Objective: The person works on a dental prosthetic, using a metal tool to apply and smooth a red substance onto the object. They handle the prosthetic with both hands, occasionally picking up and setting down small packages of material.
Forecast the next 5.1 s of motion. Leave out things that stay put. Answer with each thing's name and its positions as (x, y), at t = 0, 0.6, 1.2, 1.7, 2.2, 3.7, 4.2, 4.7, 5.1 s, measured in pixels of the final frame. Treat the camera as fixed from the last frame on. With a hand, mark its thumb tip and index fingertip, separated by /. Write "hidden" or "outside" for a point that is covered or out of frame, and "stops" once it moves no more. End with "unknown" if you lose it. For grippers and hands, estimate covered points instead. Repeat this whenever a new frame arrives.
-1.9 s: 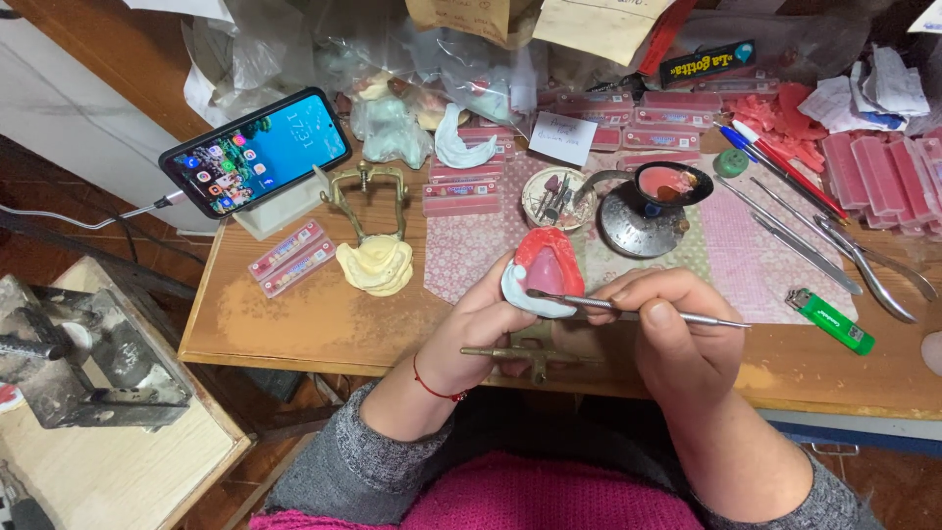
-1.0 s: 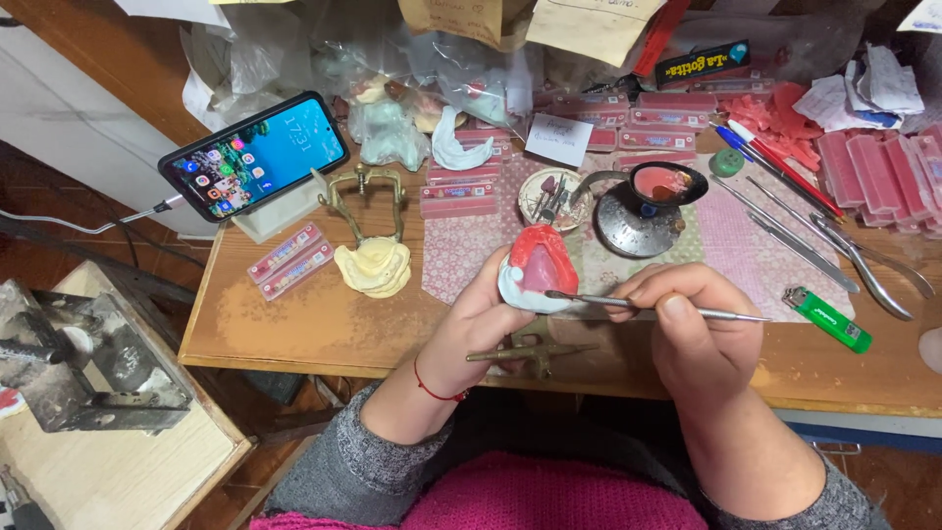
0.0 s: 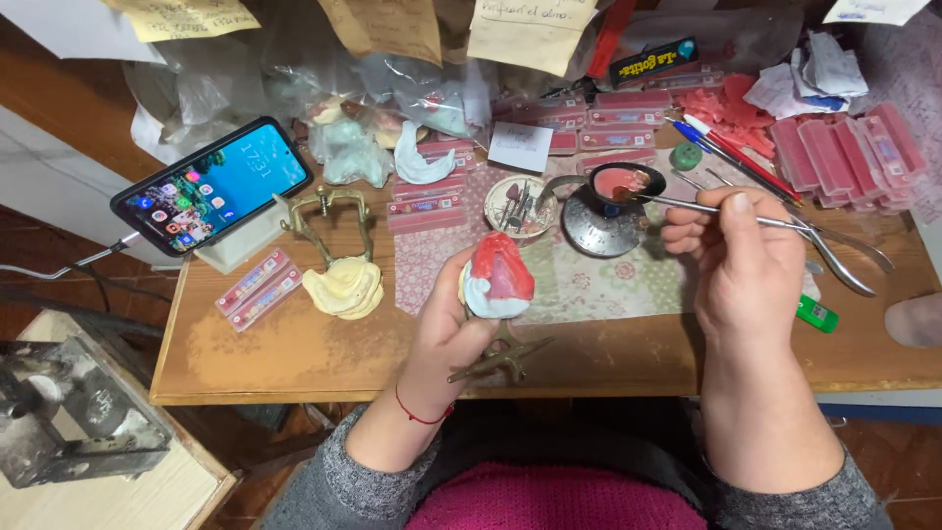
dental cast with red wax on brass articulator: (497, 280) (498, 278) (494, 276) (494, 276) (492, 276) (499, 272) (501, 277) (494, 274) (475, 274)
metal wax spatula: (714, 211) (607, 306) (629, 311) (629, 314) (610, 338) (638, 299) (606, 317) (733, 231) (714, 246)
left hand: (489, 322)/(494, 246) (497, 314)/(495, 253) (491, 315)/(491, 252) (481, 315)/(497, 258) (483, 314)/(495, 253) (485, 309)/(507, 254) (490, 314)/(509, 258) (491, 313)/(503, 273) (491, 311)/(495, 277)
right hand: (743, 195)/(710, 198) (623, 303)/(599, 300) (637, 310)/(618, 313) (639, 314)/(618, 314) (611, 334)/(599, 330) (672, 299)/(642, 292) (615, 323)/(587, 313) (758, 226)/(736, 219) (802, 184)/(763, 209)

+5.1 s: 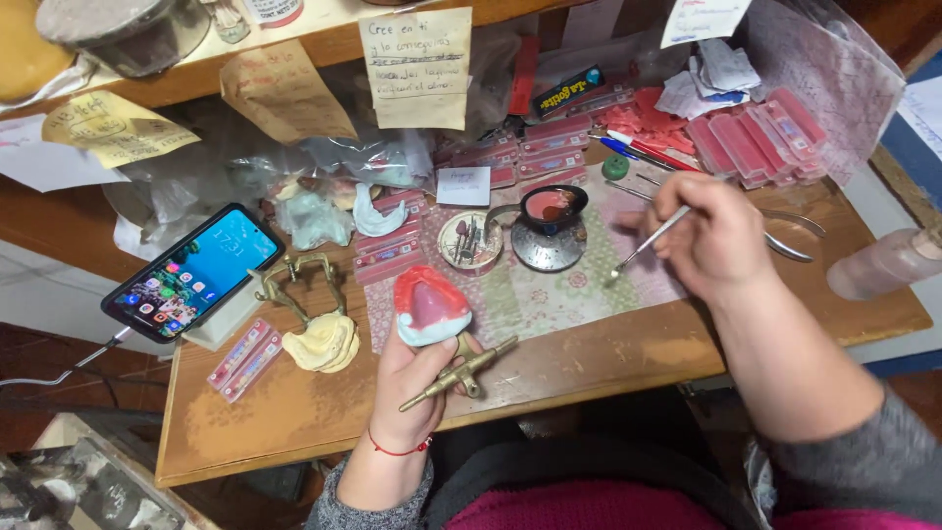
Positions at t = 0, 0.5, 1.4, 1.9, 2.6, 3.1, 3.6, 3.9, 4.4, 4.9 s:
dental cast with red wax on brass articulator: (430, 308) (434, 314) (437, 320) (432, 332) (446, 332) (486, 331) (477, 324) (471, 326) (480, 322) (480, 322)
metal wax spatula: (648, 243) (639, 259) (637, 276) (636, 285) (648, 284) stops
scrap of red wax: hidden hidden hidden hidden hidden (628, 101) (596, 167) (590, 170) (589, 165) (583, 170)
left hand: (449, 339)/(449, 307) (461, 338)/(451, 307) (465, 338)/(458, 310) (462, 339)/(445, 290) (467, 340)/(461, 311) (499, 352)/(480, 301) (495, 353)/(445, 288) (486, 352)/(433, 273) (592, 189)/(579, 167) (572, 190)/(560, 173)
right hand: (698, 177)/(673, 204) (661, 198)/(652, 234) (686, 303)/(667, 267) (652, 296)/(636, 279) (638, 123)/(643, 109) (644, 110)/(651, 103) (620, 175)/(634, 172) (605, 174)/(618, 149) (609, 178)/(615, 159) (603, 179)/(599, 162)

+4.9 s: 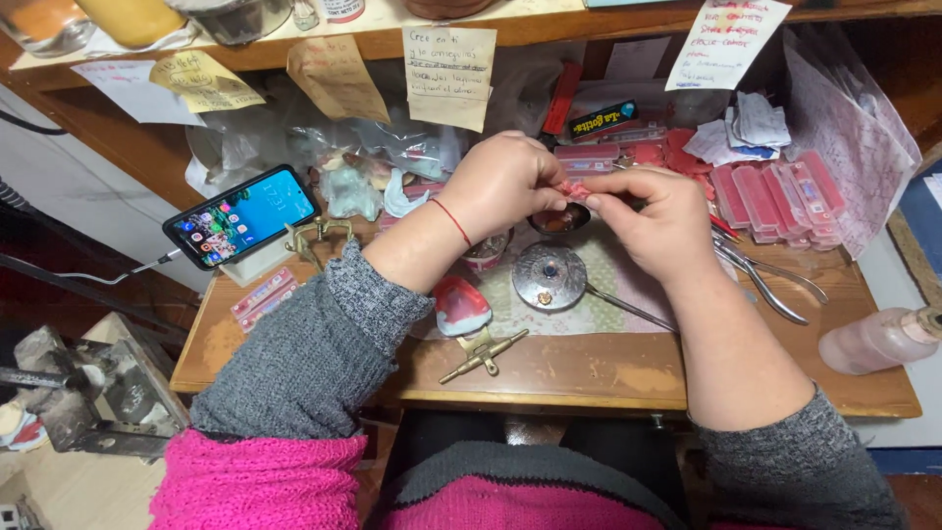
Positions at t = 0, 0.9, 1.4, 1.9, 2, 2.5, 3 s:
scrap of red wax: (575, 190) (571, 191) (556, 172) (577, 184) (579, 186) (584, 191) (593, 196)
left hand: (563, 206)/(556, 190) (564, 198)/(566, 186) (536, 176)/(538, 158) (566, 197)/(563, 178) (570, 203)/(565, 181) (570, 195)/(564, 186) (560, 205)/(566, 194)

